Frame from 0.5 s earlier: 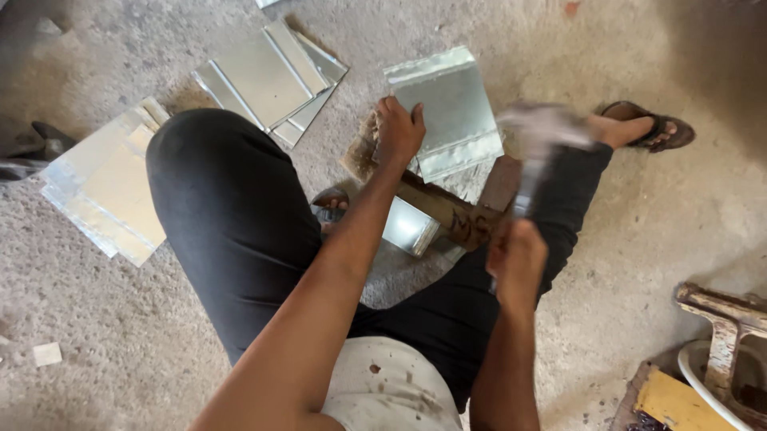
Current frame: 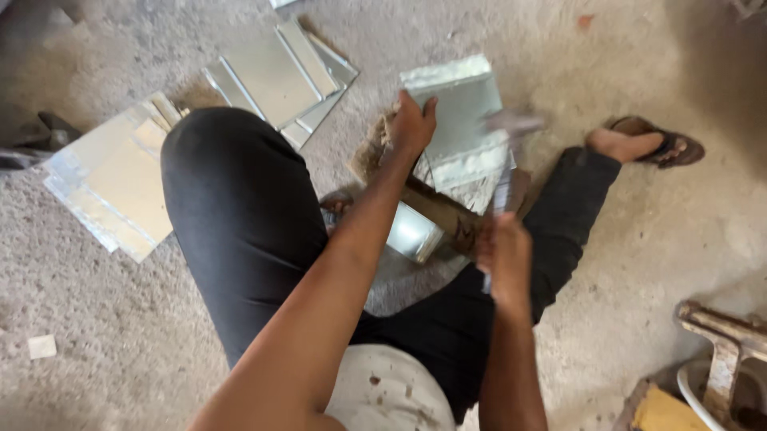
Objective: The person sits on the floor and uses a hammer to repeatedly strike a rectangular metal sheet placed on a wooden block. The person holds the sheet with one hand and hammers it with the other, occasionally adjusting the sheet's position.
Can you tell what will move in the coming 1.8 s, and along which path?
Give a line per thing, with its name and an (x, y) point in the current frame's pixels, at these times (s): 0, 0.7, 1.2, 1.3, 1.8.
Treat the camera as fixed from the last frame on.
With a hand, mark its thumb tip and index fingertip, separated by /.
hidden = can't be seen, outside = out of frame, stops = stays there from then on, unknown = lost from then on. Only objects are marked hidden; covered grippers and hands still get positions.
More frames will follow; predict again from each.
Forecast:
ball-peen hammer: (505, 177) (502, 210) (508, 187) (498, 158) (483, 187)
galvanized metal sheet with folded edges: (455, 122) (454, 127) (450, 121) (437, 104) (426, 111)
left hand: (431, 94)/(402, 87) (430, 100)/(403, 92) (431, 104)/(401, 93) (428, 110)/(398, 100) (402, 104)/(375, 91)
right hand: (507, 216)/(490, 236) (476, 245)/(469, 242) (500, 210)/(486, 216) (496, 207)/(480, 217) (485, 209)/(460, 220)

